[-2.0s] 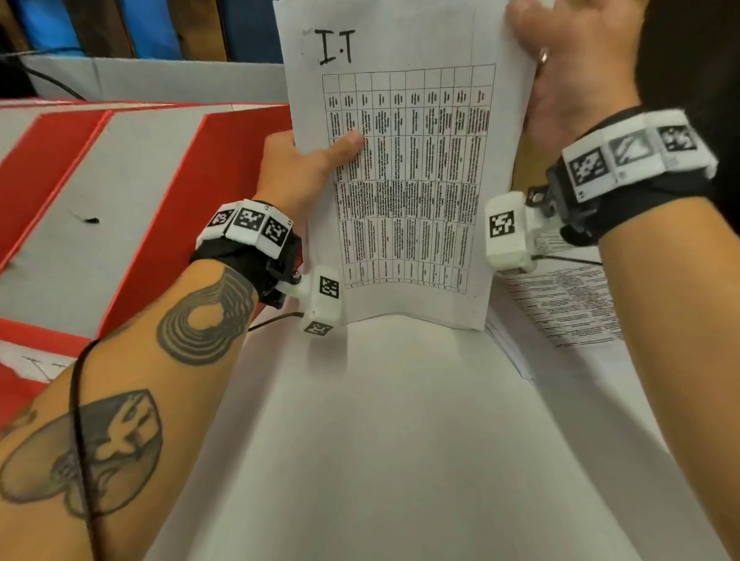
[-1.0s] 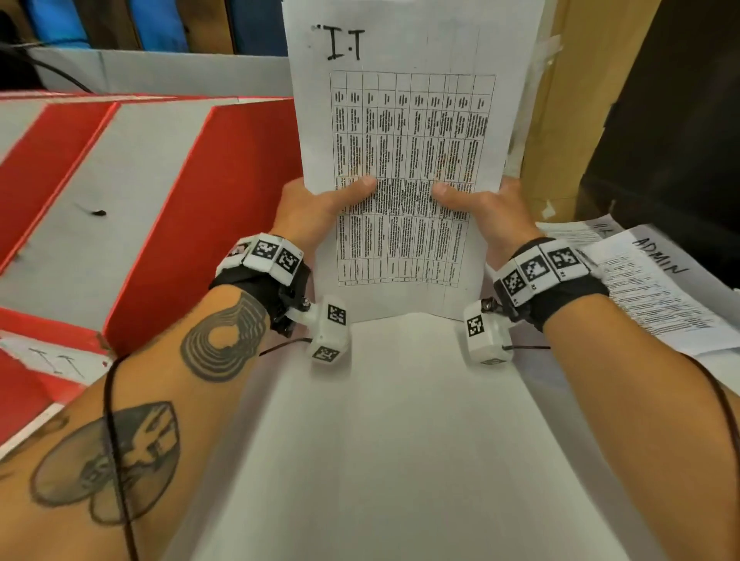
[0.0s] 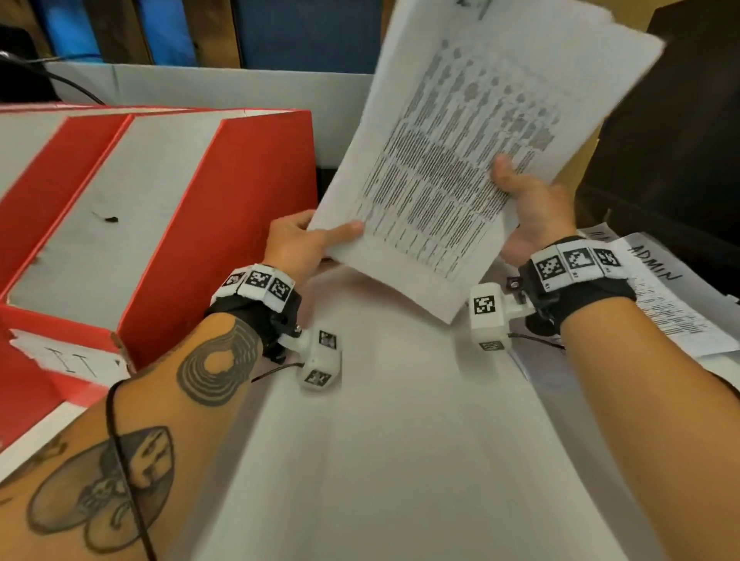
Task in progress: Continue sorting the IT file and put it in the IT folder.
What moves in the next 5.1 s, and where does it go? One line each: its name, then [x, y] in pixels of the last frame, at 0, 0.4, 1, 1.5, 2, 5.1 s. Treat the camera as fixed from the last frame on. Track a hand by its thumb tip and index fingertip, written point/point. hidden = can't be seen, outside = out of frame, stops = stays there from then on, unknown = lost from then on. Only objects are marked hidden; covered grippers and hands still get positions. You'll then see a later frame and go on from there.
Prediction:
paper stack marked I.T: [462, 145] [507, 127] [438, 189] [390, 234] [385, 238] hidden
left hand: [360, 230]/[347, 218] [404, 168]/[382, 165] [349, 181]/[337, 178] [311, 178]/[300, 197] [315, 173]/[300, 192] unknown
right hand: [487, 154]/[498, 171] [542, 146]/[532, 147] [509, 177]/[527, 144] [464, 197]/[497, 100] [450, 176]/[476, 149] unknown

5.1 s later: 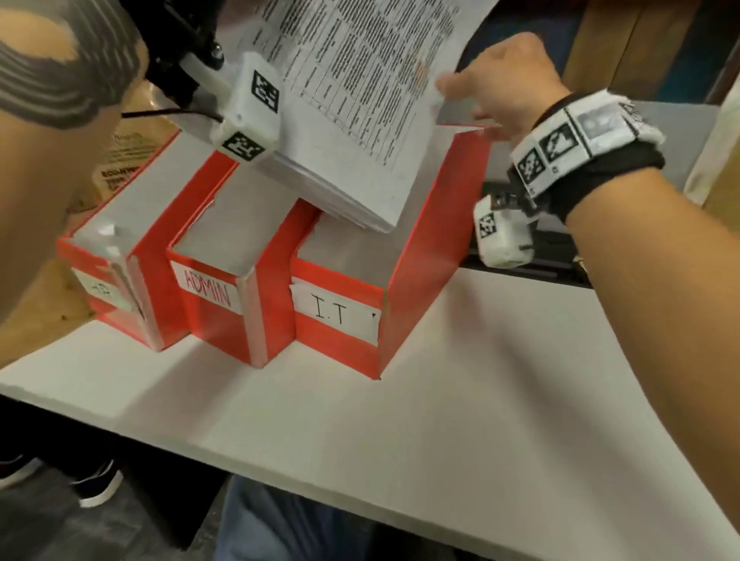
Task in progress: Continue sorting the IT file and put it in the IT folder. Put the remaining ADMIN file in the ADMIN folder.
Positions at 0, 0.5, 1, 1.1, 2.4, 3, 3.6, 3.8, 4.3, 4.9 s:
paper stack marked ADMIN: hidden hidden hidden hidden outside outside [737, 250] [730, 260] [721, 248] [697, 250]

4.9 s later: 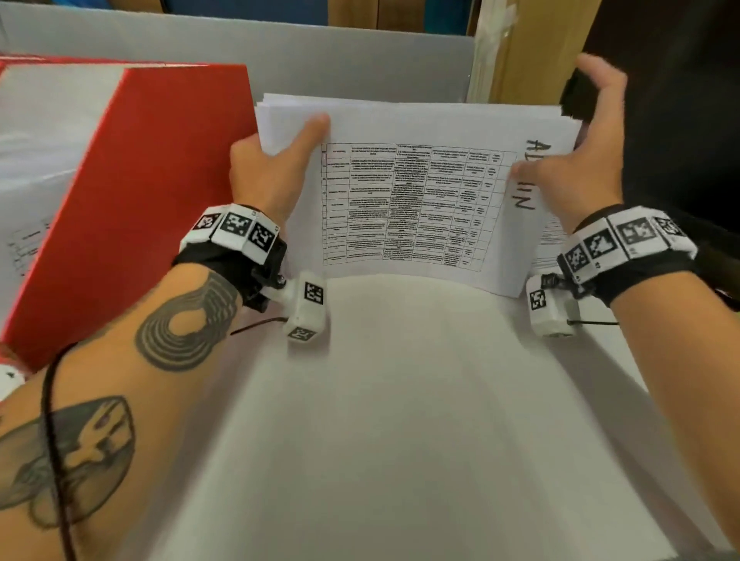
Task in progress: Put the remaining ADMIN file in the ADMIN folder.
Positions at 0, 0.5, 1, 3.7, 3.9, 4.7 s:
paper stack marked ADMIN: [414, 197] [411, 194] [395, 218] hidden outside outside
left hand: [325, 120]/[317, 141] [325, 127]/[314, 143] [325, 181]/[307, 167] unknown
right hand: [511, 165]/[571, 75] [506, 189]/[527, 147] [485, 219]/[474, 183] outside outside [163, 152]/[179, 149]

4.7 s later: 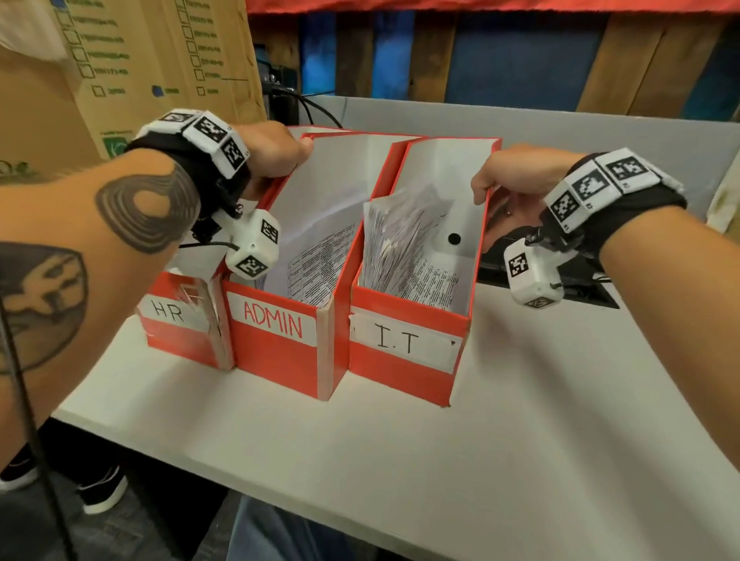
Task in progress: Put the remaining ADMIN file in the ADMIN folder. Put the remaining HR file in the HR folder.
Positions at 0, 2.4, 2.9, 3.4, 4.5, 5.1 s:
paper stack marked H.R: hidden outside outside outside [722, 280] hidden
right hand: [483, 207]/[477, 204] outside outside outside outside unknown

